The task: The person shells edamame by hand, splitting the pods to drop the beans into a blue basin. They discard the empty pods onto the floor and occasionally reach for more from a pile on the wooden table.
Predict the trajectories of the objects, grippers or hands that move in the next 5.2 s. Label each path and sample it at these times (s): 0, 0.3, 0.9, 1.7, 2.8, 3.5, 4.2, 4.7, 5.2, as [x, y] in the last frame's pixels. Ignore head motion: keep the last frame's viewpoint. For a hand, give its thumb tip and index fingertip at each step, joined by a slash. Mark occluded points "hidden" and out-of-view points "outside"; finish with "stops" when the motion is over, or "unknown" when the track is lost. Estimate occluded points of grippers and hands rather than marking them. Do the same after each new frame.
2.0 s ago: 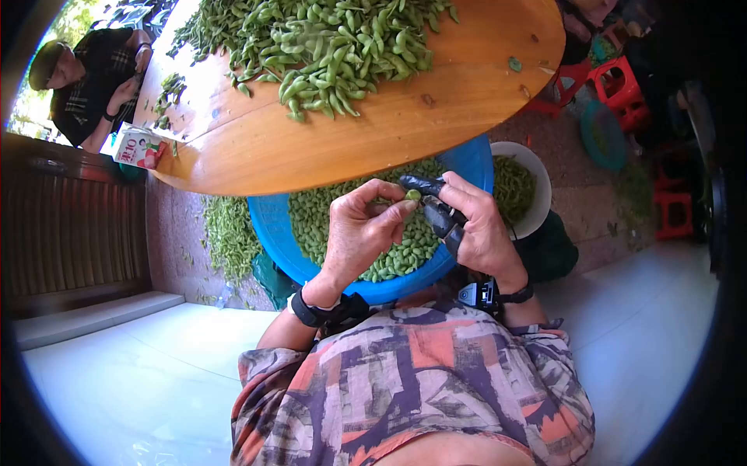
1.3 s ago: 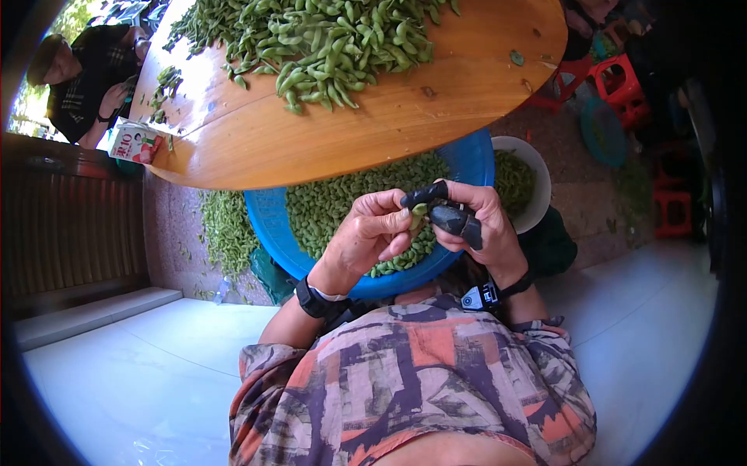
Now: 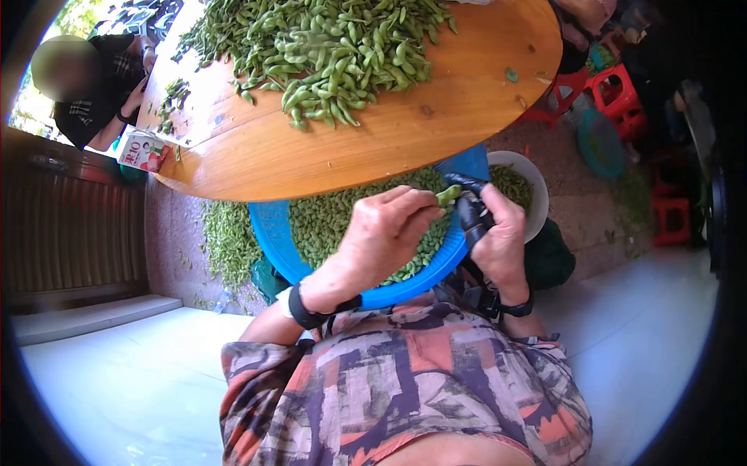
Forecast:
green edamame pod: [448, 195] [432, 203] [423, 210] [411, 218] hidden hidden hidden hidden hidden
green edamame pod: hidden hidden hidden hidden [389, 155] [413, 219] [402, 212] [405, 215] [405, 209]
left hand: [434, 213]/[435, 204] [426, 216]/[426, 209] [408, 235]/[406, 220] [405, 216]/[410, 219] [383, 164]/[383, 156] [412, 224]/[405, 223] [403, 212]/[407, 225] [398, 208]/[410, 216] [407, 218]/[406, 226]
right hand: [467, 201]/[459, 186] [451, 221]/[444, 202] [436, 242]/[431, 229] [431, 228]/[423, 216] [454, 204]/[441, 179] [433, 230]/[421, 218] [427, 226]/[420, 216] [427, 227]/[417, 218] [427, 217]/[416, 197]

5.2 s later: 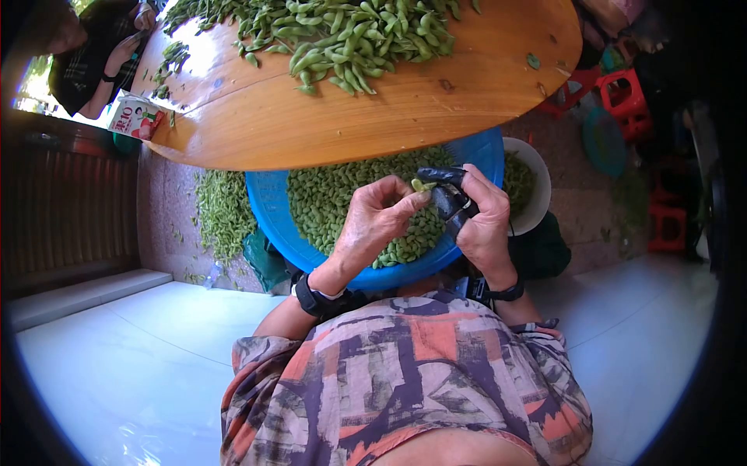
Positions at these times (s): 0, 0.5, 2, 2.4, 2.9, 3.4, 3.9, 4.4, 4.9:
green edamame pod: hidden hidden [429, 160] [427, 180] [429, 186] [420, 191] [413, 188] [414, 200] [438, 205]
left hand: [421, 196]/[418, 205] [414, 186]/[420, 209] [417, 163]/[422, 165] [419, 185]/[414, 183] [432, 193]/[427, 197] [413, 187]/[416, 209] [409, 191]/[417, 195] [408, 214]/[429, 203] [415, 218]/[438, 201]
right hand: [443, 197]/[434, 174] [447, 188]/[421, 175] [455, 187]/[439, 158] [445, 195]/[431, 183] [443, 194]/[429, 186] [438, 210]/[432, 205] [435, 201]/[434, 189] [484, 188]/[479, 175] [463, 199]/[456, 183]

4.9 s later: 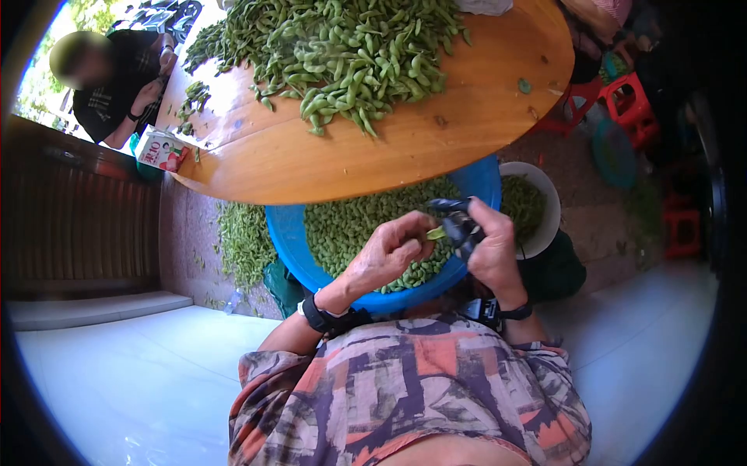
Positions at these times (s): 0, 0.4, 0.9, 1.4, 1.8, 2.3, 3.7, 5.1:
green edamame pod: hidden hidden [409, 164] [430, 209] [434, 218] [417, 220] hidden hidden
green edamame pod: hidden hidden [353, 126] [353, 126] [353, 126] [353, 126] hidden [426, 218]
left hand: [415, 245]/[436, 229] [350, 134]/[379, 126] [396, 173]/[401, 161] [421, 216]/[419, 216] [425, 232]/[427, 234] [411, 216]/[419, 234] [347, 134]/[360, 121] [413, 227]/[404, 223]
right hand: [456, 226]/[450, 212] [574, 203]/[574, 185] [473, 203]/[464, 177] [449, 226]/[439, 221] [452, 221]/[436, 222] [436, 236]/[428, 225] [527, 197]/[525, 174] [453, 227]/[427, 226]

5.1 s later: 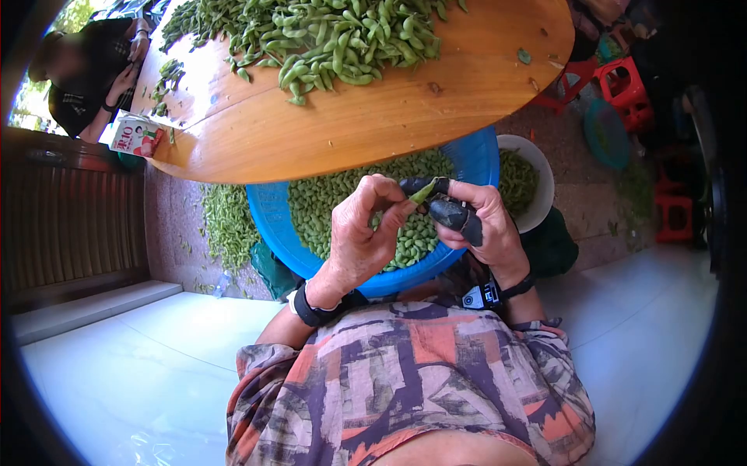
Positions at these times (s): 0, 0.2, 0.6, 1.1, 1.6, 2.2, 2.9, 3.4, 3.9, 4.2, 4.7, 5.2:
green edamame pod: [421, 193] [424, 194] [418, 198] [406, 200] [393, 198] hidden hidden hidden hidden hidden hidden hidden
green edamame pod: hidden hidden hidden hidden hidden hidden [392, 130] [416, 178] [423, 203] [413, 198] hidden hidden
short green edamame pod: hidden hidden hidden hidden hidden hidden [299, 102] [299, 102] [299, 102] [299, 102] [299, 102] [343, 131]
left hand: [407, 204]/[397, 199] [406, 205]/[396, 201] [398, 197]/[400, 187] [397, 201]/[403, 190] [387, 199]/[403, 185] [277, 91]/[293, 80] [383, 143]/[386, 115] [410, 190]/[404, 179] [411, 206]/[409, 175] [416, 207]/[408, 179] [394, 207]/[410, 173] [289, 119]/[300, 102]
right hand: [452, 203]/[423, 202] [450, 198]/[420, 201] [428, 211]/[419, 209] [431, 216]/[421, 204] [420, 214]/[409, 200] [565, 194]/[561, 161] [450, 162]/[432, 136] [440, 186]/[423, 179] [454, 185]/[426, 199] [430, 208]/[422, 202] [420, 216]/[412, 194] [559, 183]/[554, 153]

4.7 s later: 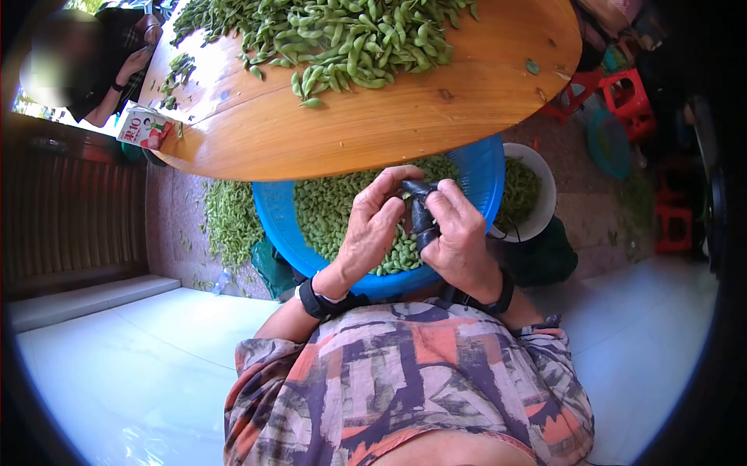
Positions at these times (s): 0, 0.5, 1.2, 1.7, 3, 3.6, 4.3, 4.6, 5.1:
short green edamame pod: [312, 103] [355, 133] [422, 185] [425, 203] hidden hidden hidden hidden hidden
sprig of edamame pods: hidden hidden hidden hidden hidden [430, 165] [428, 180] [429, 183] [438, 194]
left hand: [403, 210]/[419, 177] [303, 118]/[315, 102] [417, 190]/[414, 192] [420, 204]/[419, 210] [283, 93]/[290, 82] [413, 185]/[407, 175] [426, 207]/[423, 199] [424, 209]/[419, 201] [424, 204]/[429, 207]
right hand: [427, 219]/[421, 197] [563, 192]/[559, 162] [442, 205]/[424, 183] [442, 212]/[431, 194] [566, 181]/[567, 158] [451, 205]/[442, 195] [459, 212]/[450, 201] [453, 208]/[448, 203] [464, 201]/[444, 204]

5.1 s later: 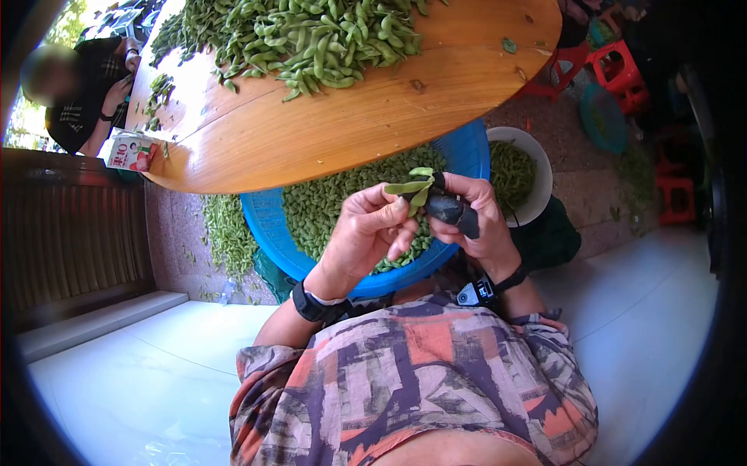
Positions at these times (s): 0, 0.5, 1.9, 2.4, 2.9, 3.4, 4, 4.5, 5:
sprig of edamame pods: [414, 189] [402, 181] [403, 193] [414, 205] [423, 211] [422, 182] [410, 173] [409, 185] [398, 199]
left hand: [401, 201]/[406, 203] [410, 199]/[402, 210] [395, 212]/[399, 210] [387, 207]/[389, 183] [405, 211]/[408, 202] [400, 191]/[404, 201] [403, 199]/[402, 199] [416, 214]/[410, 212] [395, 205]/[404, 230]
right hand: [442, 194]/[421, 198] [425, 209]/[419, 197] [422, 209]/[412, 199] [432, 218]/[425, 206] [442, 222]/[437, 209] [441, 217]/[434, 205] [431, 204]/[425, 210] [429, 201]/[418, 204] [431, 227]/[419, 221]

